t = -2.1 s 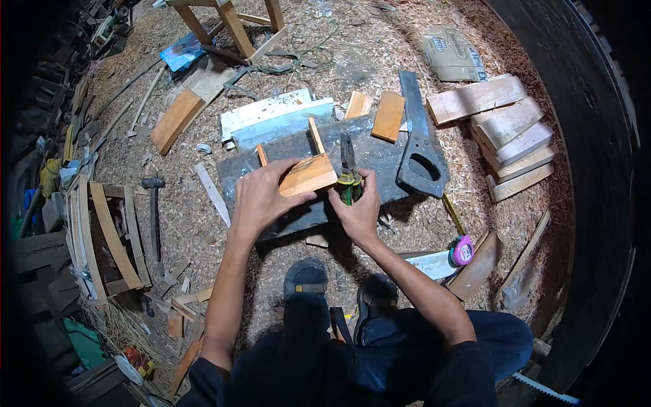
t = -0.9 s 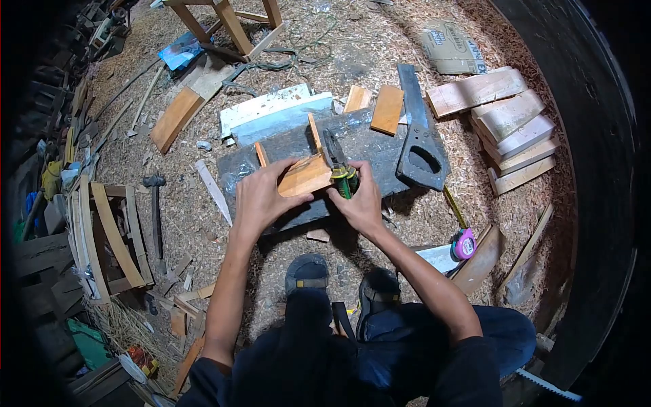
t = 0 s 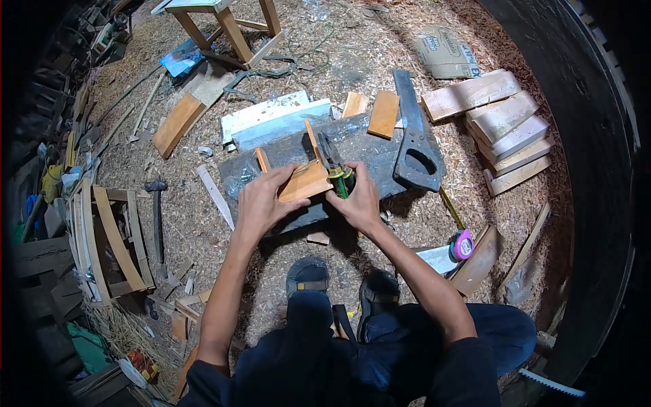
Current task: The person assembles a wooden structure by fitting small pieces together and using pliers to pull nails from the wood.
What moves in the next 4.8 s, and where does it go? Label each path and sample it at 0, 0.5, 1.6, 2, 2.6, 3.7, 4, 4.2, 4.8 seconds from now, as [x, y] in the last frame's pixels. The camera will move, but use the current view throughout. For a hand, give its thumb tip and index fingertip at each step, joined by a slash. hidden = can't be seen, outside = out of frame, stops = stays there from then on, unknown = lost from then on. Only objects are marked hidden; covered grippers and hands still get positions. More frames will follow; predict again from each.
small U-shaped wooden frame: [302, 178] [302, 170] [294, 168] [284, 160] [284, 160] [285, 163] [282, 156] [291, 163] [302, 167]
green and yellow pliers: [337, 172] [358, 172] [343, 198] [337, 214] [336, 218] [347, 210] [358, 191] [365, 171] [351, 182]
left hand: [306, 204]/[295, 166] [313, 194]/[290, 159] [309, 184]/[285, 169] [292, 188]/[273, 146] [292, 192]/[277, 142] [291, 191]/[277, 151] [289, 181]/[273, 144] [299, 189]/[282, 150] [312, 191]/[293, 155]
right hand: [327, 190]/[346, 163] [335, 186]/[362, 166] [331, 212]/[330, 189] [337, 221]/[312, 210] [338, 227]/[307, 218] [343, 227]/[333, 214] [339, 211]/[344, 199] [347, 168]/[358, 153] [338, 185]/[343, 172]

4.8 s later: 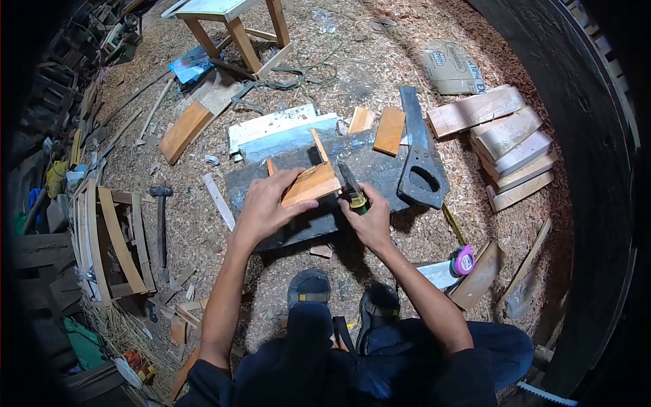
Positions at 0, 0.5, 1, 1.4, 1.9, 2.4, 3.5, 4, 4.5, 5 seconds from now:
small U-shaped wooden frame: [308, 182] [312, 187] [316, 194] stops
green and yellow pliers: [356, 198] [359, 202] [354, 204] [361, 197] [369, 219] [367, 211] [356, 199] [372, 185] [367, 204] [364, 203]
left hand: [317, 207]/[300, 170] [320, 214]/[304, 174] [324, 222]/[308, 182] [323, 222]/[307, 182] [322, 222]/[306, 181] [323, 222]/[307, 180] [324, 220]/[311, 177] [322, 219]/[310, 176] [323, 219]/[311, 178] [317, 221]/[305, 180]
right hand: [342, 200]/[348, 188] [342, 206]/[353, 196] [346, 209]/[354, 198] [352, 211]/[356, 195] [367, 234]/[369, 201] [363, 224]/[372, 196] [374, 200]/[371, 189] [362, 205]/[376, 186] [353, 224]/[371, 202] [350, 220]/[370, 198]

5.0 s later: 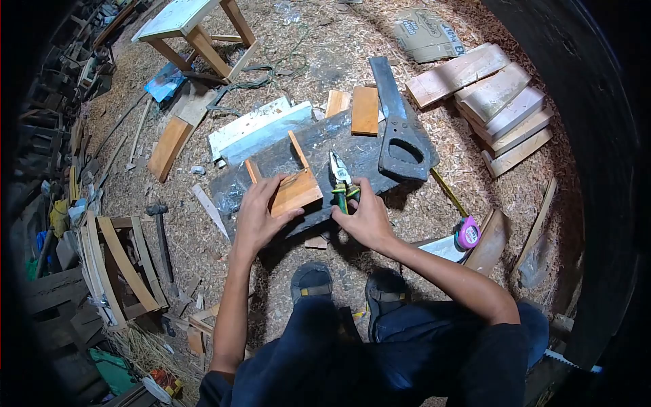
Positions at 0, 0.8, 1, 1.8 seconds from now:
green and yellow pliers: [344, 188] [364, 180] [364, 180] [335, 178]
right hand: [333, 208]/[352, 182] [316, 194]/[307, 186] [322, 194]/[313, 188] [330, 191]/[337, 171]

